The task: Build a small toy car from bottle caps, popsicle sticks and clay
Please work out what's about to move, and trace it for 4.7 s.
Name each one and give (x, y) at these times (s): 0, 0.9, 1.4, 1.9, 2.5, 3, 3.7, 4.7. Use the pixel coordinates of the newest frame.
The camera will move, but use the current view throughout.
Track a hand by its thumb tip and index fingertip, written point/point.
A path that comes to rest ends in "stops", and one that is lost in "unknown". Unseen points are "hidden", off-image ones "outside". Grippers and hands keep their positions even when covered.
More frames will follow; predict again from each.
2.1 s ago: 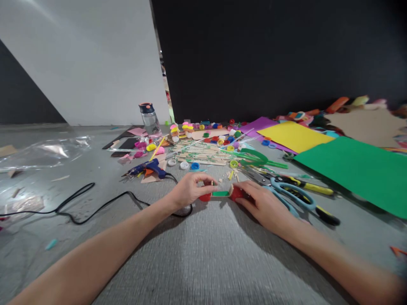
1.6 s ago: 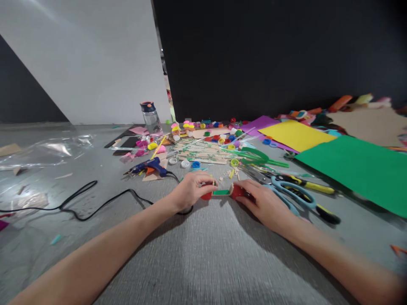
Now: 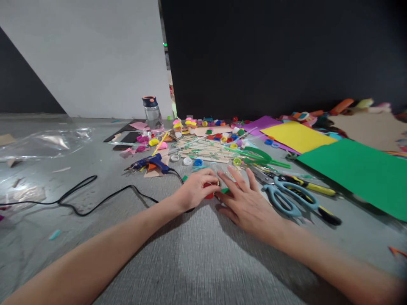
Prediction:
left hand: (223, 187)/(221, 193) (207, 201)/(210, 179) (208, 197)/(205, 192) (208, 197)/(207, 191) (219, 189)/(221, 185) (204, 182)/(210, 178) (214, 201)/(212, 185) (213, 194)/(211, 178)
right hand: (221, 208)/(217, 194) (240, 191)/(237, 177) (238, 193)/(237, 187) (237, 195)/(237, 189) (236, 196)/(235, 187) (233, 200)/(221, 187) (215, 207)/(206, 193) (216, 206)/(206, 182)

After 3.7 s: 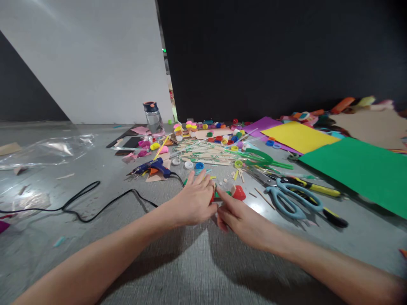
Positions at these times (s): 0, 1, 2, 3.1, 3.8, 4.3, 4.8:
left hand: (216, 205)/(214, 188) (215, 198)/(213, 182) (215, 202)/(212, 185) (220, 192)/(221, 193) (223, 192)/(220, 195) stops
right hand: (218, 211)/(208, 197) (218, 210)/(208, 185) (216, 214)/(206, 193) (223, 197)/(222, 195) (222, 194)/(222, 201) stops

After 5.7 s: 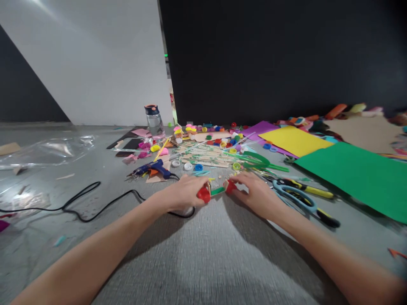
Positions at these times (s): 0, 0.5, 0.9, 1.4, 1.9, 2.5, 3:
left hand: (206, 200)/(206, 195) (204, 194)/(208, 186) (208, 194)/(210, 188) (213, 185)/(214, 182) (212, 184)/(213, 185) (201, 163)/(204, 168) (195, 177)/(200, 180)
right hand: (233, 188)/(228, 181) (234, 198)/(233, 193) (235, 199)/(233, 195) (234, 198)/(233, 195) (234, 198)/(233, 196) (242, 185)/(235, 183) (207, 246)/(207, 247)

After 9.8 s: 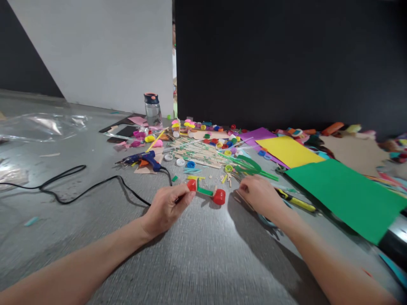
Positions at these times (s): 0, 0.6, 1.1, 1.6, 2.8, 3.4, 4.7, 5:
short wooden stick piece: (193, 192) (198, 197) (202, 202) (207, 218) (215, 219) (216, 221) (204, 202) (207, 210)
short wooden stick piece: (237, 199) (237, 199) (236, 199) (234, 216) (220, 223) (219, 222) (220, 196) (210, 213)
left hand: (191, 192)/(179, 205) (194, 198)/(190, 207) (199, 204)/(197, 212) (209, 224)/(210, 224) (216, 218)/(213, 228) (219, 222)/(216, 231) (205, 202)/(203, 215) (210, 209)/(204, 224)
right hand: (242, 188)/(243, 193) (239, 190)/(241, 195) (239, 199)/(243, 204) (240, 217)/(242, 220) (219, 226)/(220, 229) (219, 223)/(219, 228) (220, 195)/(222, 202) (208, 212)/(211, 214)

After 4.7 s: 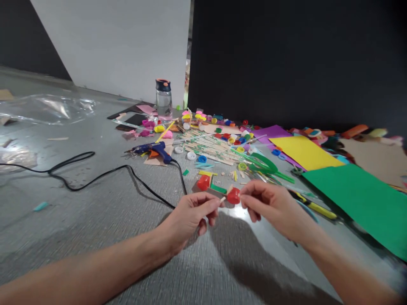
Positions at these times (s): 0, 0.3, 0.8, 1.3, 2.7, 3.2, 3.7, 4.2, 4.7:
short wooden stick piece: (223, 200) (226, 209) (228, 212) (230, 213) (228, 216) (227, 210) (224, 223) (222, 235) (221, 234)
short wooden stick piece: (240, 195) (229, 212) (231, 211) (233, 210) (230, 214) (228, 213) (224, 221) (220, 228) (220, 229)
longer thin wooden stick: (258, 198) (258, 198) (258, 198) (258, 198) (258, 198) (258, 198) (258, 192) (228, 218) (245, 213)
left hand: (225, 201)/(221, 214) (230, 209)/(223, 224) (232, 214)/(226, 224) (235, 215)/(232, 230) (233, 219)/(229, 228) (231, 215)/(226, 224) (228, 224)/(226, 233) (220, 234)/(216, 233) (218, 232)/(216, 232)
right hand: (240, 194)/(242, 202) (228, 211)/(230, 214) (228, 214)/(228, 216) (232, 209)/(238, 218) (230, 212)/(236, 224) (261, 188)/(263, 195) (260, 198)/(261, 202) (235, 220)/(236, 226) (252, 212)/(255, 220)

